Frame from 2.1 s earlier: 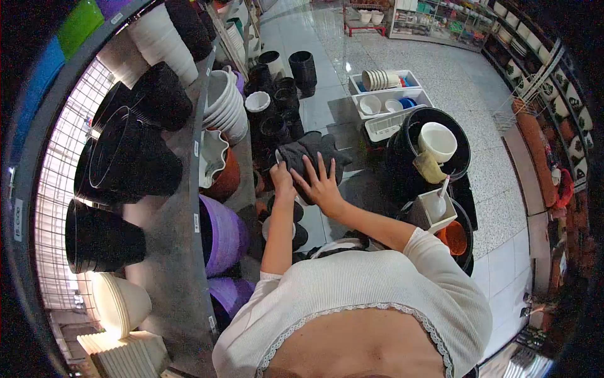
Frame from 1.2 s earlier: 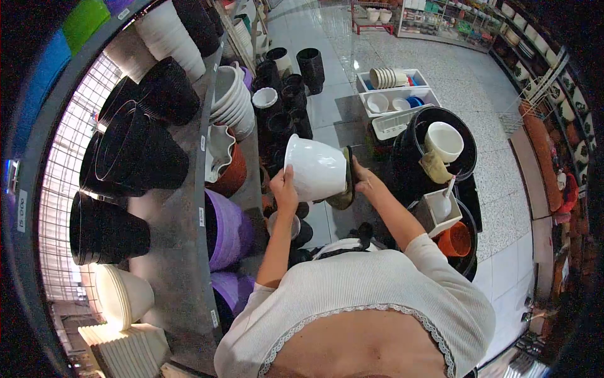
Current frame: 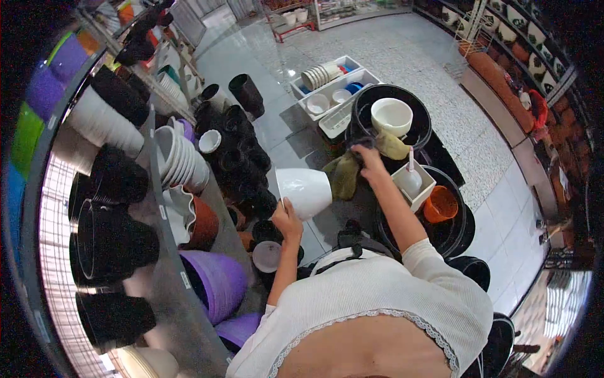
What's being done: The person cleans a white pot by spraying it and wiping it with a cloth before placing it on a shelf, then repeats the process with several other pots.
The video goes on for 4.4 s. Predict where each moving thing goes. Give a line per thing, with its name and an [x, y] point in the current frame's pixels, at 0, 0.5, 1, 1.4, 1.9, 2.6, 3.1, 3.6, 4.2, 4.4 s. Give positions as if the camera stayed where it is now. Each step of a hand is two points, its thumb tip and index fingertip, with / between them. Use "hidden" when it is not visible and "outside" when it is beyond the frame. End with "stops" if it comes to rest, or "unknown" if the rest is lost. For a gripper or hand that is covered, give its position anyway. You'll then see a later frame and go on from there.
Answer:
grey and olive cloth: [345, 172] [383, 129] [384, 133] [384, 133] [384, 133] [384, 133] [384, 133] [384, 133] [385, 129] [388, 129]
white plastic pot: [302, 192] [317, 169] [264, 177] [175, 311] outside [132, 374] [139, 365] stops
left hand: [286, 198]/[288, 201] [302, 165]/[304, 171] [281, 185]/[274, 186] [223, 319]/[218, 326] outside [222, 374]/[223, 370] [269, 263]/[270, 262] [331, 178]/[329, 180] [362, 124]/[360, 128] [364, 104]/[362, 107]
right hand: [354, 147]/[354, 143] [375, 127]/[391, 116] [273, 143]/[270, 143] [176, 279]/[160, 267] [127, 373]/[108, 361] [180, 353]/[175, 350] [300, 233]/[289, 226] [354, 167]/[356, 161] [386, 132]/[398, 118] [383, 131]/[390, 120]

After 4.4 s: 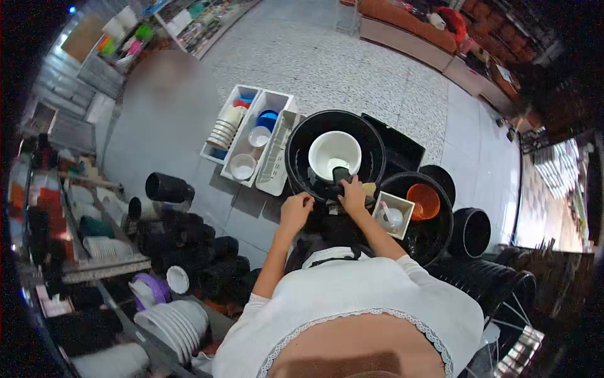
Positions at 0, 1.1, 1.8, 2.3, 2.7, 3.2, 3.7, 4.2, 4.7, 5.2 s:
grey and olive cloth: [341, 180] [355, 177] [297, 136] [301, 230] [294, 263] [286, 310] [287, 310] [290, 309] [287, 274] [278, 352]
white plastic pot: [334, 155] [328, 145] [290, 185] [308, 242] [303, 288] [301, 334] [283, 346] [284, 359] [296, 344] [306, 349]
left hand: [313, 199]/[311, 200] [331, 164]/[330, 164] [267, 165]/[274, 164] [279, 241]/[286, 238] [280, 291]/[285, 286] [276, 342]/[282, 335] [286, 349]/[283, 341] [283, 364]/[278, 354] [277, 363]/[279, 351] [276, 365]/[280, 352]
right hand: [342, 198]/[343, 181] [363, 174]/[369, 169] [307, 187]/[300, 168] [316, 251]/[294, 227] [314, 302]/[293, 290] [307, 341]/[277, 329] [308, 334]/[293, 328] [307, 336]/[286, 329] [296, 291]/[287, 284] outside

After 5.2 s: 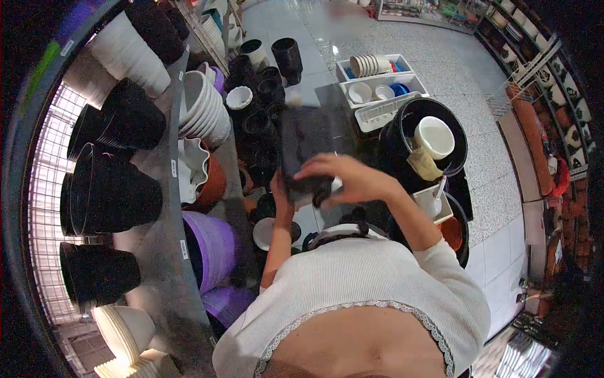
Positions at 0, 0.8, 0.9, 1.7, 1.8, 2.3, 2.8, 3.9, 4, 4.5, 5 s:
grey and olive cloth: [308, 151] [328, 180] [330, 185] [359, 174] [362, 178] [335, 160] [344, 168] [321, 201] [317, 208] [304, 200] [274, 227]
white plastic pot: [316, 187] [308, 168] [311, 168] [327, 197] [325, 199] [320, 185] [317, 179] [282, 173] [271, 180] [240, 246] [119, 358]
left hand: [278, 171]/[293, 168] [311, 170]/[308, 177] [313, 174]/[308, 182] [300, 180]/[293, 194] [307, 179]/[294, 188] [298, 169]/[291, 186] [286, 168]/[283, 189] [240, 189]/[252, 190] [237, 196]/[245, 200] [226, 261]/[225, 265] [159, 359]/[149, 359]
right hand: [327, 203]/[301, 177] [319, 190]/[319, 152] [328, 177]/[326, 149] [358, 171]/[348, 162] [355, 172]/[345, 163] [333, 163]/[332, 151] [340, 168]/[335, 159] [332, 182]/[325, 179] [323, 184]/[318, 184] [299, 186]/[295, 180] [262, 220]/[255, 212]

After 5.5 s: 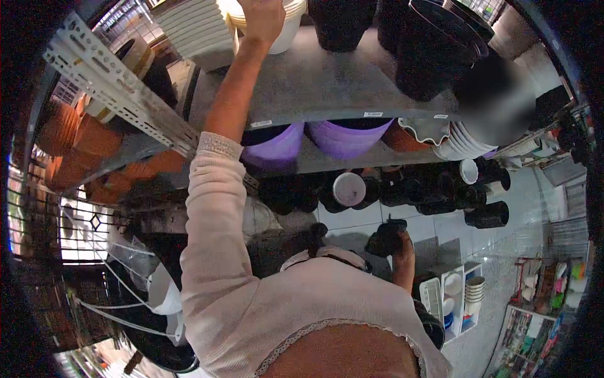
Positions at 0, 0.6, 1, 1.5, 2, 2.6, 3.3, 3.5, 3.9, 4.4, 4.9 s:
grey and olive cloth: [386, 238] [351, 207] [361, 205] [397, 291] [395, 364] outside outside [462, 344] [455, 308] [432, 290] [428, 277]
white plastic pot: [409, 351] [409, 351] [409, 351] [409, 351] [409, 351] [409, 351] [438, 340] [460, 319] [437, 293] [430, 271] [435, 254]
left hand: outside [281, 39]/[271, 18] [326, 113]/[335, 103] [407, 253]/[406, 254] [412, 335]/[411, 333] [403, 347]/[403, 347] [458, 345]/[452, 344] [470, 319]/[464, 322] [464, 290]/[458, 291] [446, 273]/[441, 271] [446, 267]/[443, 264]
right hand: [402, 232]/[396, 224] [370, 203]/[367, 198] [381, 204]/[373, 198] [401, 299]/[406, 298] [389, 373]/[394, 371] outside outside [442, 341]/[457, 339] [446, 310]/[468, 305] [425, 295]/[447, 290] [426, 280]/[448, 278]

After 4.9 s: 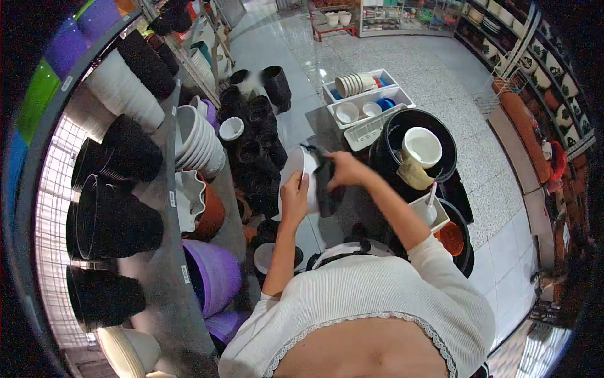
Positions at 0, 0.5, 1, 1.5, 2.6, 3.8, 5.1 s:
grey and olive cloth: [326, 183] [315, 191] [314, 184] [309, 198] [299, 190] [335, 189] [298, 188]
white plastic pot: [301, 180] [287, 192] [287, 184] [288, 194] [283, 188] [301, 186] [276, 223]
left hand: [306, 175]/[305, 176] [298, 188]/[296, 188] [302, 185]/[298, 183] [299, 192]/[298, 196] [280, 187]/[283, 189] [283, 183]/[289, 181] [248, 229]/[258, 241]
right hand: [329, 186]/[324, 157] [321, 201]/[309, 163] [320, 207]/[311, 161] [319, 222]/[304, 180] [308, 222]/[292, 191] [329, 214]/[327, 188] [308, 212]/[291, 191]

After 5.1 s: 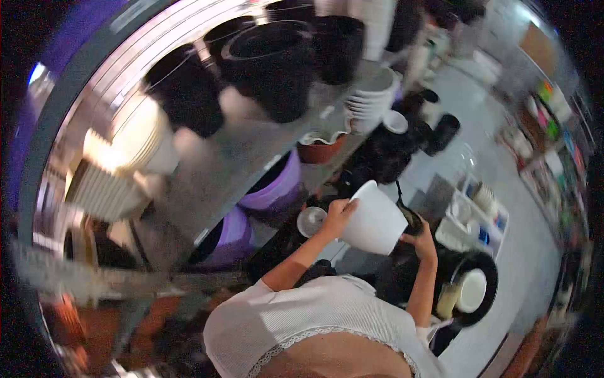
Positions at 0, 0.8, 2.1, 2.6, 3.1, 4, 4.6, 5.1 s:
grey and olive cloth: [411, 220] [329, 226] [339, 235] [377, 247] [411, 254] [443, 246] [456, 213] [423, 232]
white plastic pot: [372, 219] [116, 154] [144, 140] stops
white plastic pot: [471, 289] [471, 289] [471, 289] [471, 289] [475, 291] [484, 276] [446, 225] [426, 249]
left hand: [358, 200]/[348, 213] [150, 171]/[143, 162] [336, 234]/[340, 222] [391, 240]/[381, 242] [414, 237]/[406, 237] [446, 228]/[438, 224] [454, 232]/[466, 217] [416, 257]/[440, 244]
right hand: [398, 240]/[404, 215] [326, 216]/[327, 206] [344, 242]/[348, 225] [414, 306]/[425, 302] [464, 296]/[472, 295] [494, 287]/[495, 290] [464, 235]/[460, 227] [439, 251]/[436, 243]

